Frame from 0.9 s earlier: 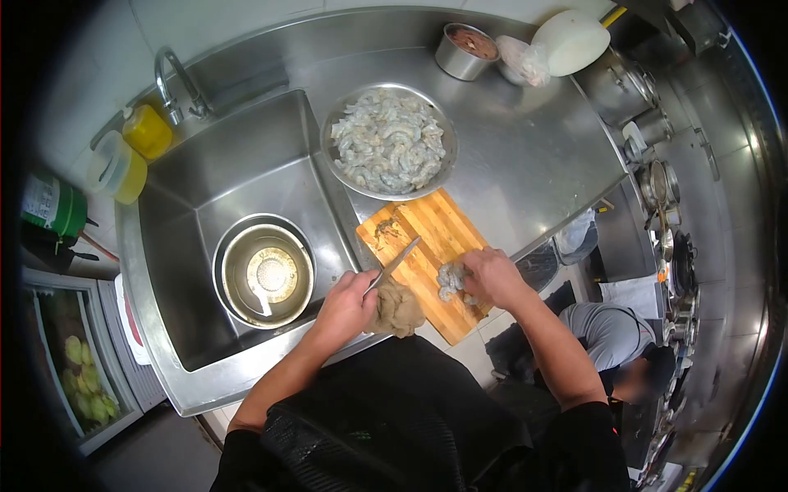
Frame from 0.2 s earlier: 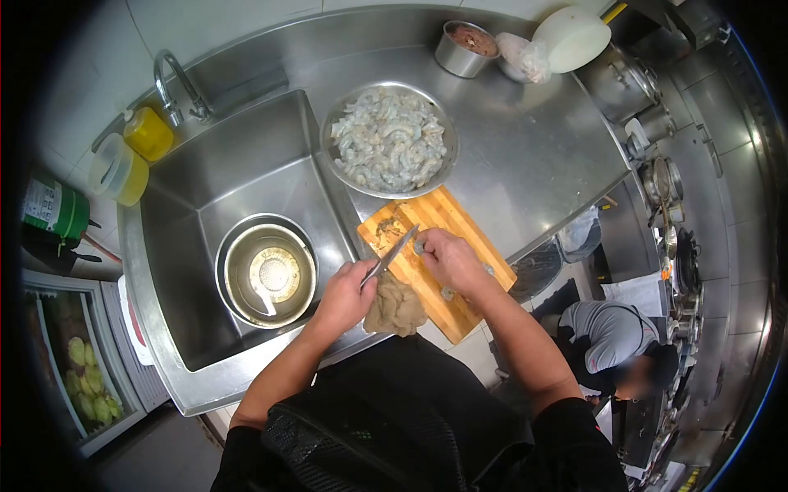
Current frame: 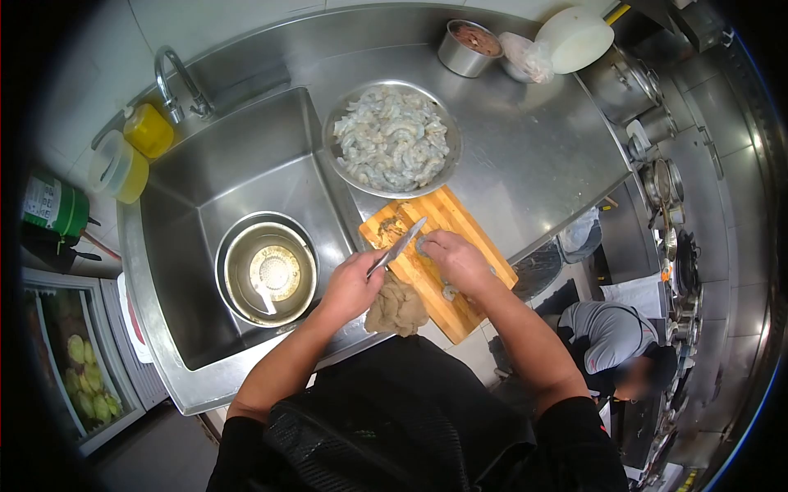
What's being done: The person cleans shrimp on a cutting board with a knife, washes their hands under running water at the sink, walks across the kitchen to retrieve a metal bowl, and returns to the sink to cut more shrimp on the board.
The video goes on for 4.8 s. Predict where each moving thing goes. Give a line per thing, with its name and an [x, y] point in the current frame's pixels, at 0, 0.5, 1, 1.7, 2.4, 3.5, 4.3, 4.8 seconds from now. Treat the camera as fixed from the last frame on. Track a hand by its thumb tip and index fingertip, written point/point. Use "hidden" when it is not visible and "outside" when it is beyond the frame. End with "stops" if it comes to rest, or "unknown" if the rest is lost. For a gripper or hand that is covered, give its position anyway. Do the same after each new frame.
small kitchen knife: [393, 251] [407, 238] [404, 249] [373, 287] [376, 257] [381, 242] [315, 267] [396, 267]
raw peeled shrimp: [421, 245] [421, 249] [419, 252] [415, 248] [416, 245] [436, 239] hidden hidden
left hand: [381, 270]/[383, 253] [394, 255]/[398, 240] [389, 270]/[394, 253] [347, 312]/[351, 294] [359, 288]/[362, 266] [366, 271]/[368, 250] [291, 295]/[299, 282] [366, 290]/[376, 273]
right hand: [435, 256]/[424, 246] [434, 258]/[422, 247] [427, 259]/[424, 246] [419, 260]/[421, 246] [423, 255]/[426, 247] [439, 246]/[442, 234] [464, 191]/[468, 176] [465, 291]/[475, 256]

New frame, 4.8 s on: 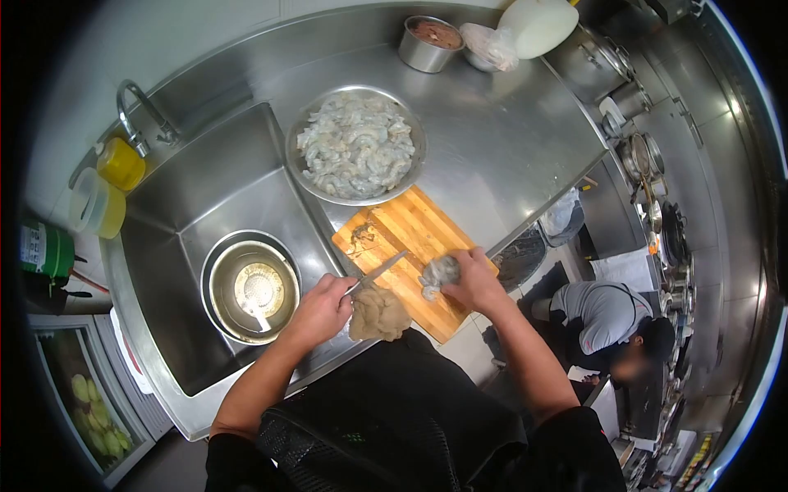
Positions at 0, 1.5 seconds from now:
small kitchen knife: [372, 274] [353, 264]
small pile of raw shrimp: [441, 273] [408, 266]
left hand: [345, 299]/[352, 281] [337, 295]/[338, 275]
right hand: [444, 289]/[451, 253] [411, 238]/[402, 231]

